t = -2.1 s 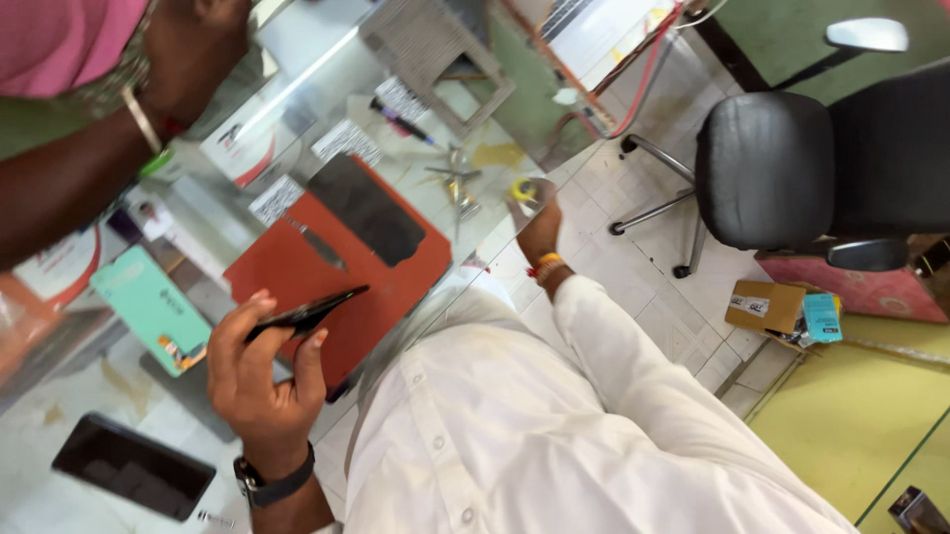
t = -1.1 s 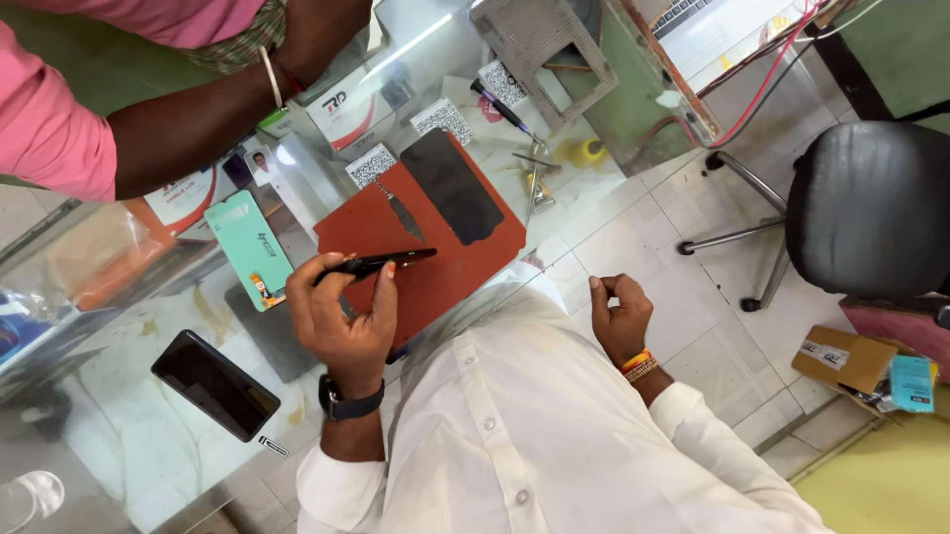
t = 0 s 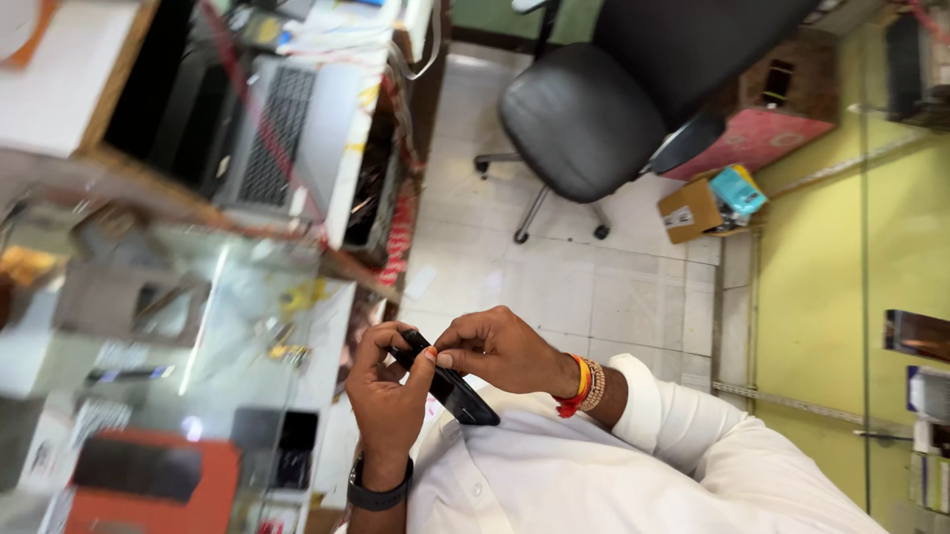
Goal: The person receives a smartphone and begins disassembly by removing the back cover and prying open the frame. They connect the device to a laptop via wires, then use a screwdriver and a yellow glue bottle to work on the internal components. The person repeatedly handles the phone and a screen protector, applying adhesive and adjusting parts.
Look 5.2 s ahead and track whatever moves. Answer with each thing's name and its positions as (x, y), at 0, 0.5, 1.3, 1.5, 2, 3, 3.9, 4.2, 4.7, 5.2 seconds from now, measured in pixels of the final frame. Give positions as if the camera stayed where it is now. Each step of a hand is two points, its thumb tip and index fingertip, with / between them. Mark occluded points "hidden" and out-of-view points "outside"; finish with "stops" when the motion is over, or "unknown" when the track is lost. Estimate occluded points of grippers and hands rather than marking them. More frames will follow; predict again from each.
black smartphone being opened: (448, 383) (512, 204) outside outside outside outside outside outside outside outside
left hand: (428, 349)/(410, 345) (511, 155)/(489, 155) outside outside outside outside outside outside outside outside
right hand: (442, 360)/(436, 359) (513, 191)/(501, 185) outside outside outside outside outside outside outside outside

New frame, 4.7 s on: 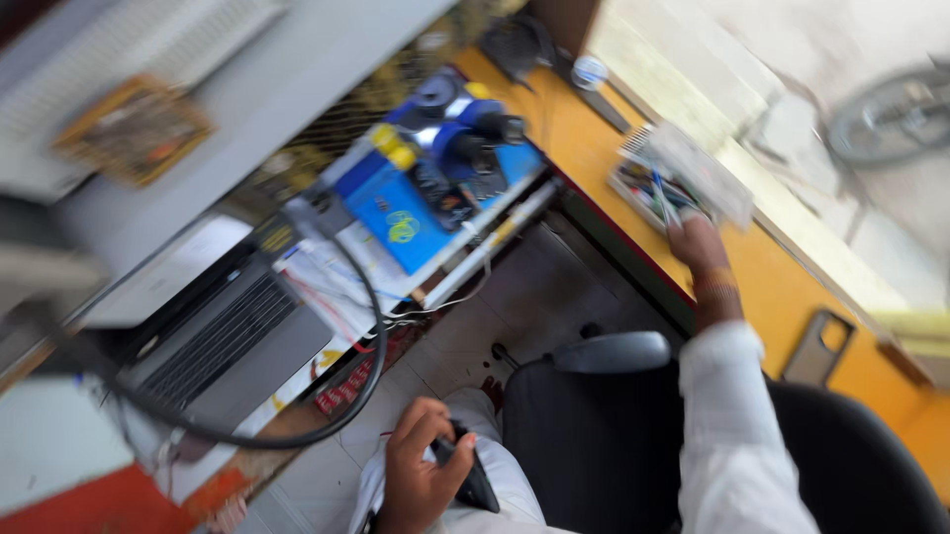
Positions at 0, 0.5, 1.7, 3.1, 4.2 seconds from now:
black smartphone being opened: (468, 469) (439, 530) outside outside outside
thin pen-like tool: (663, 197) (425, 75) (424, 386) hidden hidden
left hand: (468, 440)/(445, 443) (441, 492)/(413, 495) outside outside outside
right hand: (663, 214)/(671, 212) (457, 157)/(467, 187) (411, 384)/(419, 390) outside outside

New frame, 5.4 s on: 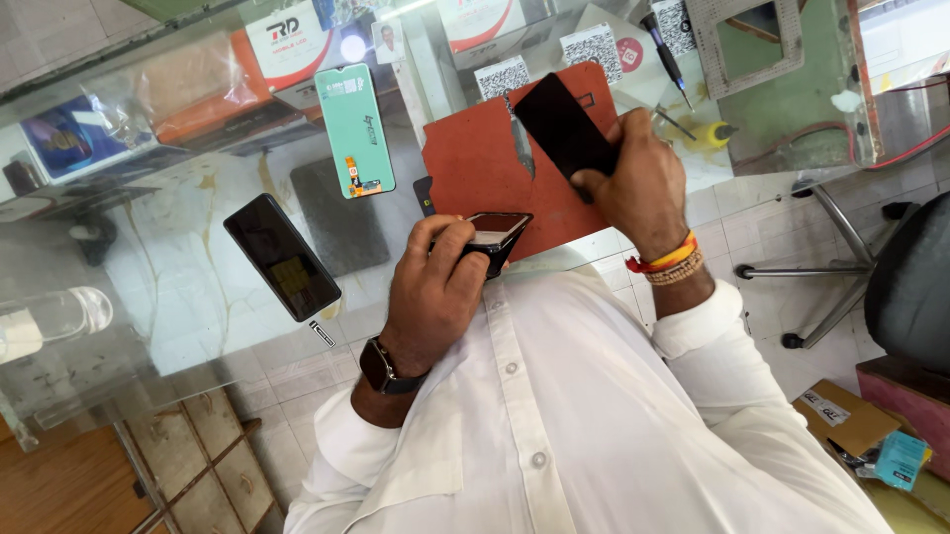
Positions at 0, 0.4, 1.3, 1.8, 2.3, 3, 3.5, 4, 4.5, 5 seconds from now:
black smartphone being opened: (494, 237) (484, 252) (485, 220) (485, 225) (483, 223) (481, 222) (483, 223) (472, 221) (469, 220) (466, 208)
black screen protector sheet: (566, 131) (649, 202) (604, 266) (562, 279) (525, 288) (570, 258) (539, 266) (534, 260) (522, 278) (529, 249)
left hand: (498, 257)/(478, 259) (489, 260)/(463, 244) (479, 241)/(466, 237) (466, 240)/(455, 243) (467, 245)/(455, 243) (463, 240)/(452, 240) (462, 241)/(449, 238) (482, 243)/(434, 241) (474, 229)/(440, 239) (467, 203)/(444, 222)
right hand: (576, 176)/(616, 139) (679, 236)/(694, 196) (586, 283)/(579, 272) (529, 265)/(530, 233) (515, 254)/(510, 228) (533, 246)/(538, 218) (529, 247)/(514, 217) (516, 248)/(510, 217) (517, 246)/(501, 224) (524, 235)/(514, 210)

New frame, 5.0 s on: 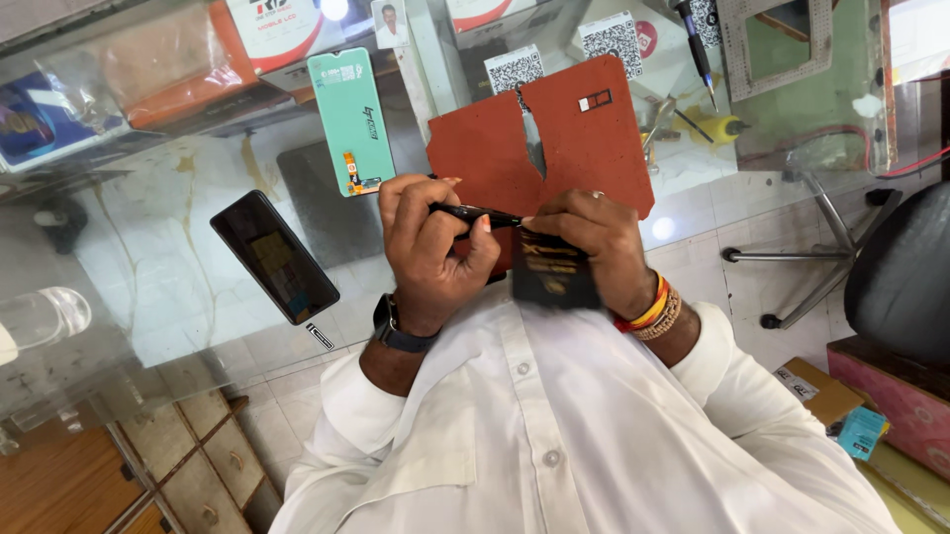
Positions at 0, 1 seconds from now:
black smartphone being opened: (481, 218) (500, 201)
left hand: (484, 215)/(459, 235) (461, 191)/(455, 211)
right hand: (540, 246)/(531, 220) (562, 237)/(554, 217)

